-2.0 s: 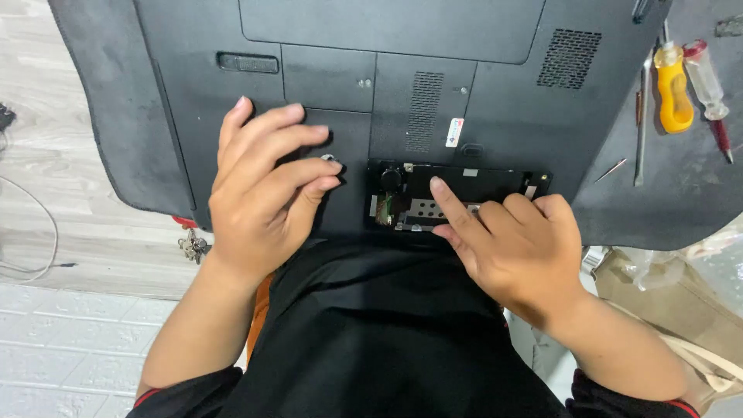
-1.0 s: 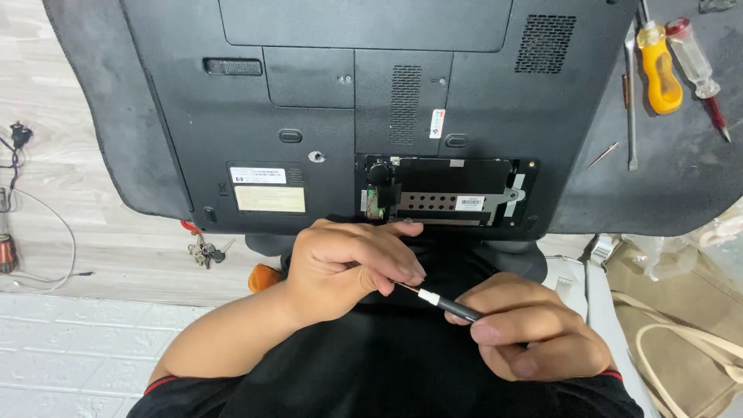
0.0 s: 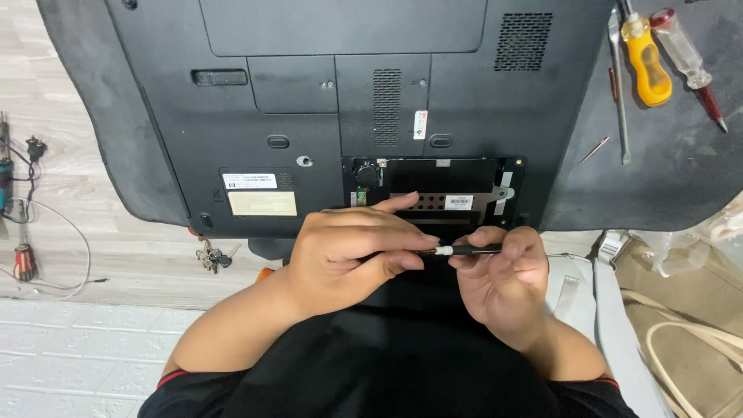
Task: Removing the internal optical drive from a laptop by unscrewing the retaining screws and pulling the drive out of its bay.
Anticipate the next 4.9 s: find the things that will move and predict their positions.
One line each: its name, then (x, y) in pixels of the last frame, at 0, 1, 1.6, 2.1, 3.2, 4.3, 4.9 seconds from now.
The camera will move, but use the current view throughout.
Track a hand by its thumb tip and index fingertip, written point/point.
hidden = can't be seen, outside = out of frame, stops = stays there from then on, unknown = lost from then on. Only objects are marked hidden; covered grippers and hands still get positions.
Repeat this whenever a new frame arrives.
black precision screwdriver with blue cap: (470, 250) (632, 258) hidden hidden (523, 158) (568, 247) (538, 246)
left hand: (420, 263)/(428, 246) (442, 216)/(455, 217) (458, 283)/(468, 273) (443, 235)/(468, 175) (468, 96)/(479, 104) (468, 201)/(474, 174) (467, 209)/(477, 192)
right hand: (500, 258)/(506, 252) (605, 264)/(636, 256) (464, 289)/(462, 276) (494, 198)/(520, 207) (540, 189)/(545, 190) (621, 281)/(661, 283) (596, 289)/(616, 283)

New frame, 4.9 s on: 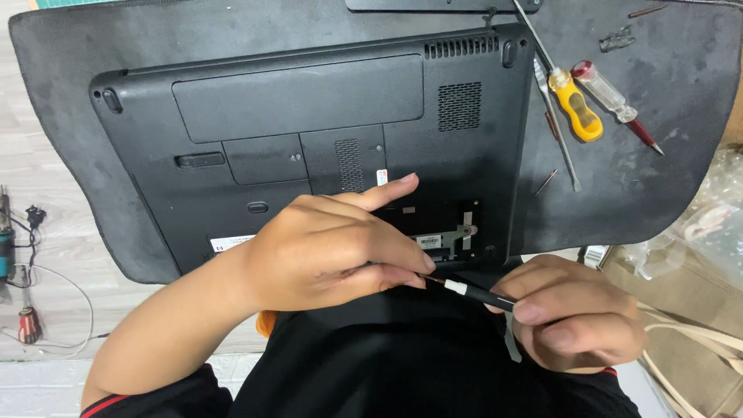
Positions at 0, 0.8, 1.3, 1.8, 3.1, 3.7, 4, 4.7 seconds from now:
black precision screwdriver with blue cap: (488, 297) (469, 239) (470, 241) (480, 269) (447, 286) (447, 285) (449, 284) (438, 297)
left hand: (413, 282)/(418, 268) (410, 270)/(423, 257) (396, 266)/(416, 251) (396, 278)/(409, 266) (410, 295)/(417, 283) (412, 293)/(415, 273) (397, 291)/(398, 282) (395, 318)/(396, 298)
right hand: (538, 336)/(554, 329) (512, 234)/(494, 232) (511, 240)/(497, 231) (530, 282)/(510, 268) (454, 303)/(435, 271) (450, 300)/(433, 267) (454, 288)/(445, 269) (456, 311)/(440, 287)

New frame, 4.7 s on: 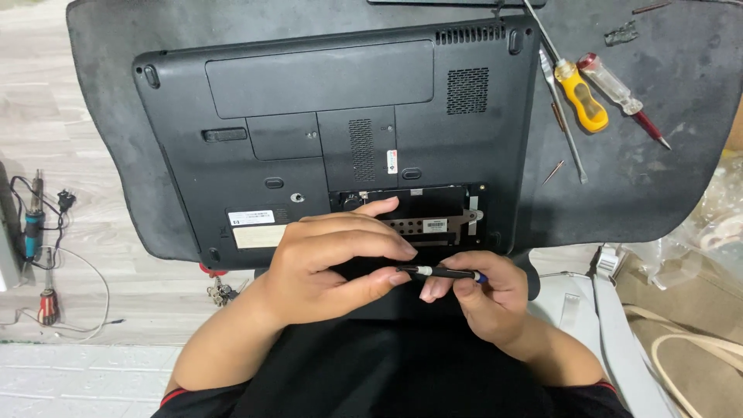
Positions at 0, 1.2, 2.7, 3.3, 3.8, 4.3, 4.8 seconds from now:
black precision screwdriver with blue cap: (446, 273) (411, 259) (406, 256) (404, 255) (399, 255) stops
left hand: (404, 276)/(405, 257) (318, 240)/(333, 239) (348, 257)/(343, 246) (349, 253)/(345, 247) (348, 255)/(349, 244) (339, 252)/(344, 246) (338, 254)/(343, 246)
right hand: (462, 286)/(447, 263) (432, 267)/(428, 259) (435, 267)/(420, 257) (432, 267)/(418, 257) (422, 267)/(411, 257) stops

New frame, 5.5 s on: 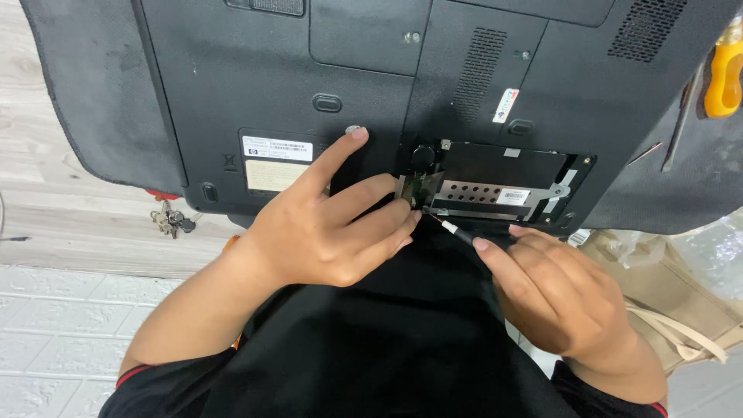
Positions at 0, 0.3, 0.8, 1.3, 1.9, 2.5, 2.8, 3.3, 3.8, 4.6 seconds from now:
black precision screwdriver with blue cap: (463, 236) (458, 238) (438, 238) hidden hidden hidden (456, 282) (452, 290) (448, 298) hidden
left hand: (411, 227)/(406, 217) (413, 230)/(408, 216) (370, 246)/(410, 228) (429, 220)/(399, 240) (442, 276)/(441, 262) (440, 267)/(453, 261) (420, 239)/(440, 251) (442, 270)/(438, 266) (453, 282)/(443, 263) (425, 246)/(445, 253)
right hand: (504, 255)/(481, 243) (490, 267)/(465, 246) (471, 264)/(454, 238) (460, 243)/(467, 266) (427, 252)/(489, 283) (468, 297)/(458, 293) (428, 314)/(426, 282) (442, 321)/(432, 306) (438, 283)/(486, 292) (465, 319)/(438, 311)

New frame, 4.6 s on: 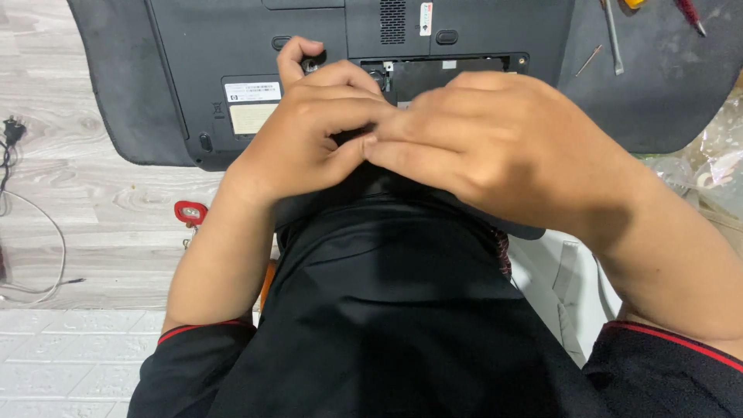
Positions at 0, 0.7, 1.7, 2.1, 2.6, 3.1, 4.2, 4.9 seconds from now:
black precision screwdriver with blue cap: hidden hidden hidden hidden hidden (410, 144) (397, 162) (500, 124)
left hand: (377, 126)/(397, 132) (397, 151)/(403, 127) (397, 124)/(391, 149) (378, 119)/(399, 150) (400, 136)/(360, 158) (412, 157)/(415, 139) (378, 134)/(402, 160) (324, 99)/(343, 76)
right hand: (404, 148)/(377, 142) (399, 129)/(399, 137) (366, 141)/(415, 143) (405, 161)/(384, 159) (386, 130)/(362, 123) (401, 141)/(447, 146) (380, 176)/(400, 146) (521, 88)/(509, 76)

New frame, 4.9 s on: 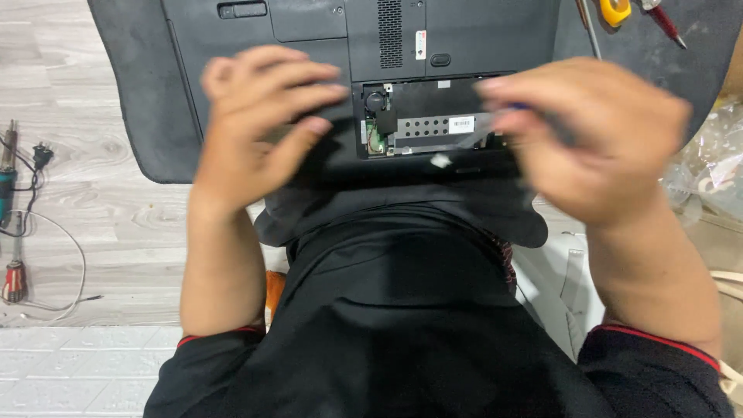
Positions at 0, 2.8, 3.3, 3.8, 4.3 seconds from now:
black precision screwdriver with blue cap: (482, 132) outside hidden hidden hidden
black vented bay cover panel: hidden outside (425, 103) (465, 104) (459, 112)
left hand: (326, 116)/(342, 95) outside (362, 114)/(354, 52) (392, 135)/(397, 102) (387, 136)/(393, 109)
right hand: (498, 101)/(487, 91) outside (432, 82)/(434, 65) (542, 109)/(551, 94) (519, 130)/(533, 98)

